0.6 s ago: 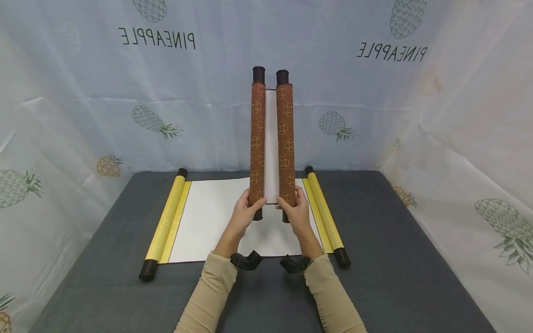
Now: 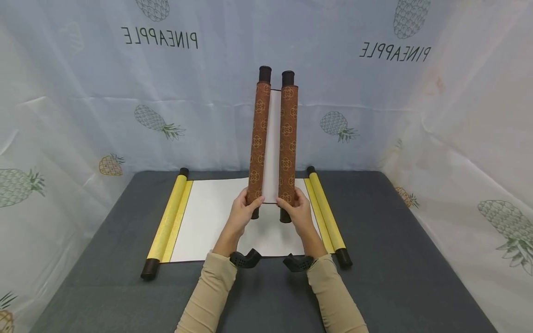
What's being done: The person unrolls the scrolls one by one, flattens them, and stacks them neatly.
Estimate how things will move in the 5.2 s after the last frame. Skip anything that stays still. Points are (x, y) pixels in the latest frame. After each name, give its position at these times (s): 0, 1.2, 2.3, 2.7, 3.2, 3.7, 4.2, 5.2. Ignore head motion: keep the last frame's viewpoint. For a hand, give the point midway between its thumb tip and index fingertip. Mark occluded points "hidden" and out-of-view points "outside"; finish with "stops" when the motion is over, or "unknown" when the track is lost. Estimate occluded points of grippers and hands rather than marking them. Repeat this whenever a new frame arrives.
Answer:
left hand: (260, 192) (256, 194) (254, 192) (252, 190) (247, 187) (244, 187) (247, 189) (240, 188)
right hand: (280, 193) (283, 195) (288, 194) (292, 192) (294, 190) (293, 186) (293, 192) (308, 193)

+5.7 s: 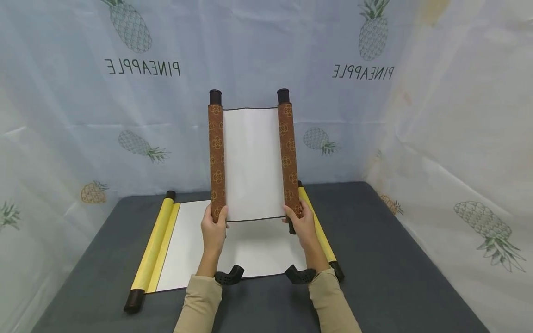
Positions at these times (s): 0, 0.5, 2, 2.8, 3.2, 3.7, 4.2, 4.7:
left hand: (220, 204) (220, 205) (209, 205) (209, 205) (208, 205) (208, 203) (205, 200) (206, 206)
right hand: (288, 203) (283, 207) (289, 204) (291, 205) (295, 203) (297, 201) (298, 200) (297, 204)

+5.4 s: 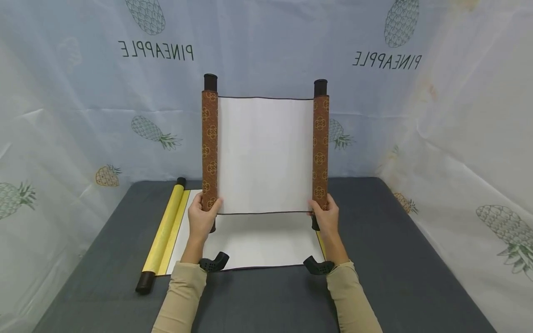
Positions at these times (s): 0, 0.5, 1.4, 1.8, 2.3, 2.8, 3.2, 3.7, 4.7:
left hand: (214, 196) (212, 196) (210, 195) (204, 194) (204, 196) (203, 195) (201, 195) (197, 194) (192, 196)
right hand: (314, 198) (315, 199) (316, 198) (315, 198) (317, 199) (318, 200) (319, 199) (322, 198) (324, 199)

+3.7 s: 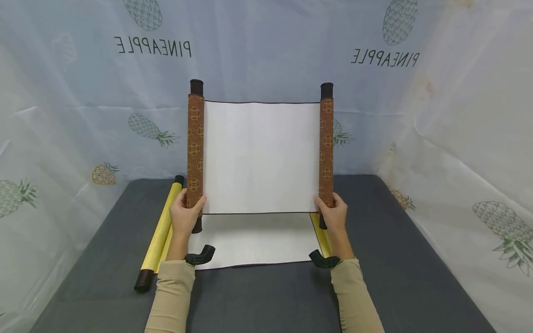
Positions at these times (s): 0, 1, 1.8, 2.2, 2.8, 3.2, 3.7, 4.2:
brown patterned scroll: (261, 158) (260, 161) (260, 162) (259, 163) (256, 161) (254, 161) (253, 164) (253, 166)
left hand: (196, 193) (191, 194) (192, 194) (191, 195) (184, 193) (178, 190) stops

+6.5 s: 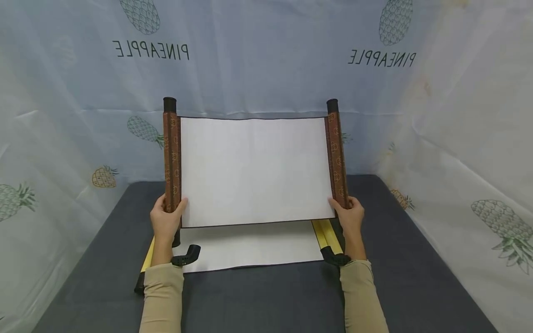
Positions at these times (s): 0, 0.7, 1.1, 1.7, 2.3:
brown patterned scroll: (256, 170) (256, 173) (255, 174) (261, 189) (268, 210)
left hand: (173, 195) (171, 197) (163, 199) (164, 211) (169, 228)
right hand: (338, 198) (341, 197) (347, 198) (359, 206) (364, 226)

